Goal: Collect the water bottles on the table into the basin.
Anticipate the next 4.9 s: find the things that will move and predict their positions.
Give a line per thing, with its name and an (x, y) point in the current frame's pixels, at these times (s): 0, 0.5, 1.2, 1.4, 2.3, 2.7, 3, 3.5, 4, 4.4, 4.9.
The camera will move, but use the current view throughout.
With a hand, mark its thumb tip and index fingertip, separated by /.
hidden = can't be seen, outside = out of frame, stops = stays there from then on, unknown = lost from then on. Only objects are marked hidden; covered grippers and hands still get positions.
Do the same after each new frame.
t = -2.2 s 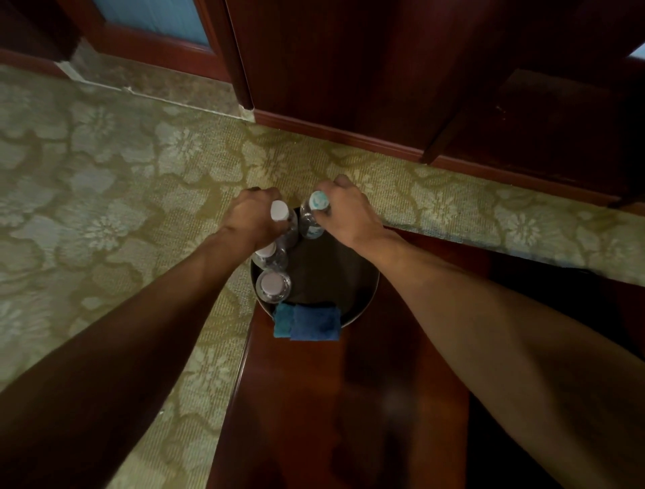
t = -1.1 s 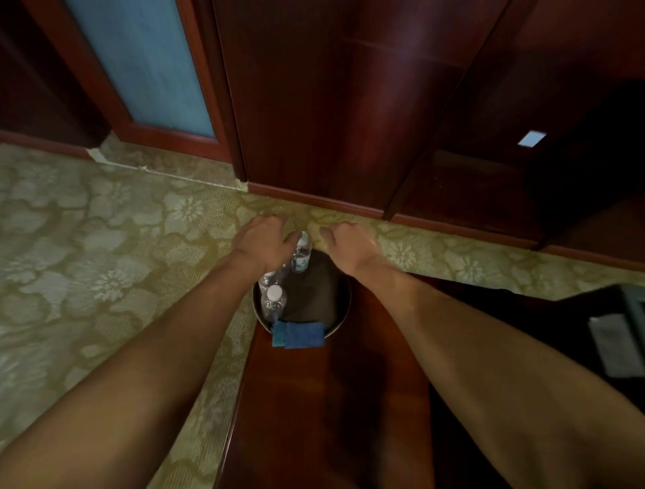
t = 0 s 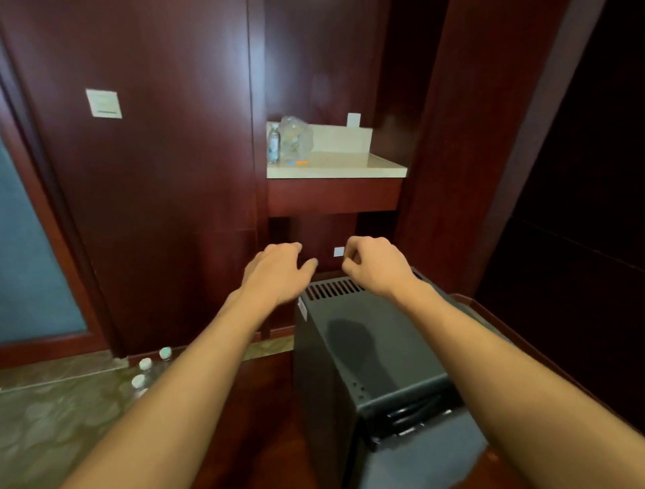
clear water bottle with white cap: hidden (489, 420) (489, 420) (489, 420) (489, 420) (489, 420) (487, 417) (498, 434) (521, 419) (539, 419) outside
clear water bottle with white cap: hidden (499, 383) (499, 383) (499, 383) (499, 383) (499, 383) (495, 382) (496, 397) (527, 389) (550, 399) outside
left hand: (314, 256)/(299, 242) (583, 310)/(548, 290) (643, 336)/(619, 329) (639, 347)/(616, 338) (552, 387)/(543, 395) (521, 404)/(508, 408) (509, 414)/(488, 410) (520, 432)/(505, 437) (539, 409)/(519, 406) (558, 409)/(542, 406) outside
right hand: (346, 259)/(345, 260) (600, 319)/(597, 320) outside outside (562, 373)/(558, 378) (534, 381)/(527, 379) (512, 381)/(498, 366) (527, 408)/(512, 389) (538, 384)/(530, 376) (559, 391)/(546, 383) (632, 487)/(614, 480)

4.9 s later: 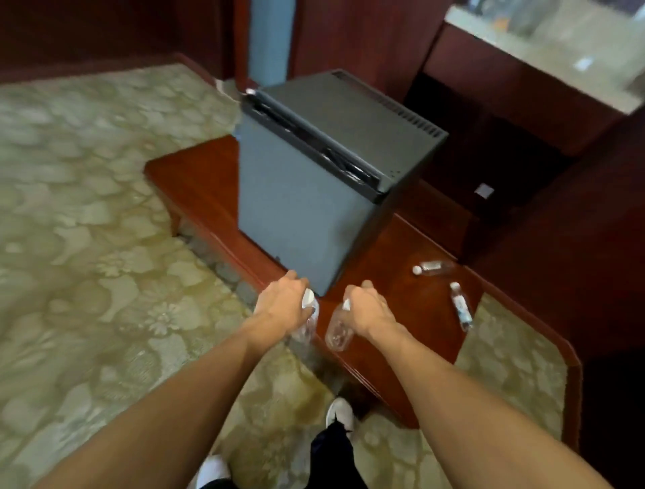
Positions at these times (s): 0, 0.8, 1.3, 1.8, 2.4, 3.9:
clear water bottle with white cap: (305, 318) (159, 202) (155, 127) (168, 104) (188, 98) (279, 114)
clear water bottle with white cap: (341, 327) (203, 191) (198, 132) (198, 111) (210, 94) (279, 113)
left hand: (316, 305)/(306, 289) (139, 157)/(130, 134) (136, 86)/(142, 71) (153, 64)/(158, 54) (177, 60)/(186, 56) (278, 91)/(283, 90)
right hand: (348, 313)/(346, 302) (199, 157)/(202, 146) (191, 99)/(198, 92) (194, 79)/(199, 72) (209, 68)/(217, 66) (280, 103)/(287, 105)

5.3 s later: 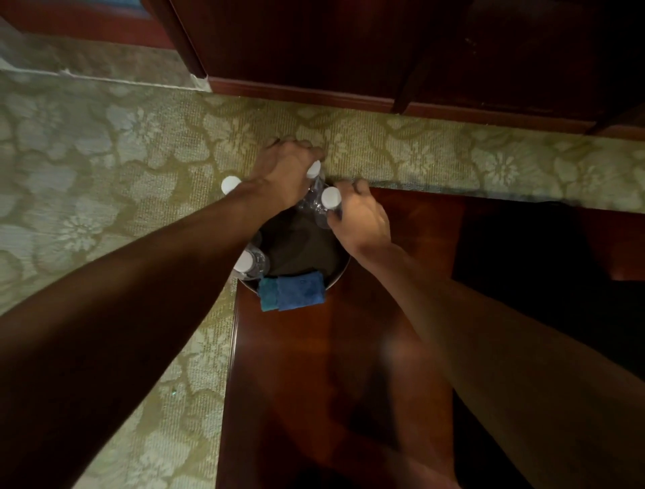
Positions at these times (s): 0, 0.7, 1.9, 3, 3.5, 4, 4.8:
clear water bottle with white cap: (326, 208) (328, 208) hidden (389, 365) (389, 365) hidden hidden
left hand: (307, 170)/(318, 149) (301, 182)/(312, 153) (400, 349)/(367, 344) unknown
right hand: (333, 208)/(338, 186) (333, 208)/(343, 177) (550, 385)/(494, 355) unknown

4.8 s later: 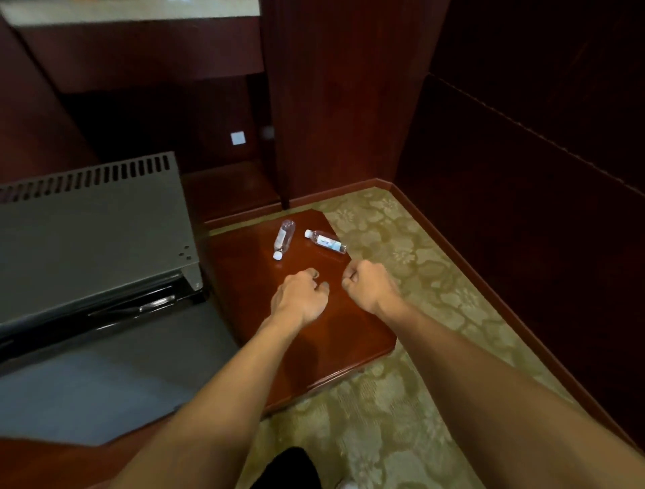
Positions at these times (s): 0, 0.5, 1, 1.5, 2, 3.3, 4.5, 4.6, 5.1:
clear water bottle with white cap: (284, 239) (284, 239) (284, 239) (284, 239) (284, 232) (288, 221) (326, 267) (331, 283) (307, 360)
clear water bottle with white and blue label: (326, 242) (326, 242) (326, 242) (326, 242) (321, 237) (322, 227) (355, 262) (360, 276) (342, 345)
left hand: (325, 279)/(316, 268) (322, 237)/(313, 235) (307, 225)/(298, 228) (307, 213)/(297, 216) (290, 248)/(271, 240) (295, 211)/(287, 218) (334, 239)/(319, 241) (340, 255)/(326, 258) (314, 328)/(299, 332)
right hand: (345, 277)/(342, 279) (343, 223)/(343, 226) (324, 219)/(322, 220) (324, 227)/(323, 226) (311, 233)/(311, 225) (308, 214)/(312, 209) (337, 244)/(345, 240) (343, 259)/(350, 253) (319, 336)/(327, 319)

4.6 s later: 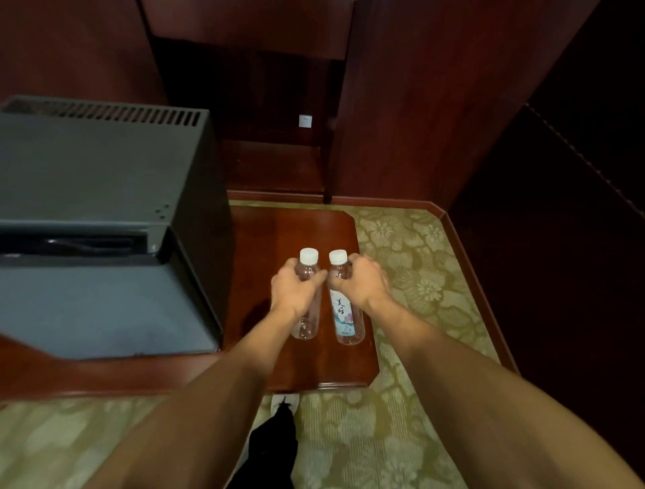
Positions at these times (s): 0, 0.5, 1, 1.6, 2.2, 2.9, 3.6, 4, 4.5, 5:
clear water bottle with white cap: (306, 295) (238, 368) outside outside outside outside outside outside outside outside
clear water bottle with white and blue label: (345, 299) (284, 369) (32, 470) outside outside outside outside outside (9, 202) (9, 202)
left hand: (326, 270)/(311, 267) (255, 339)/(241, 336) outside outside outside outside outside outside outside outside
right hand: (328, 275)/(341, 271) (257, 350)/(276, 334) outside/(10, 427) outside outside outside outside outside/(2, 183) outside/(12, 189) outside/(9, 189)

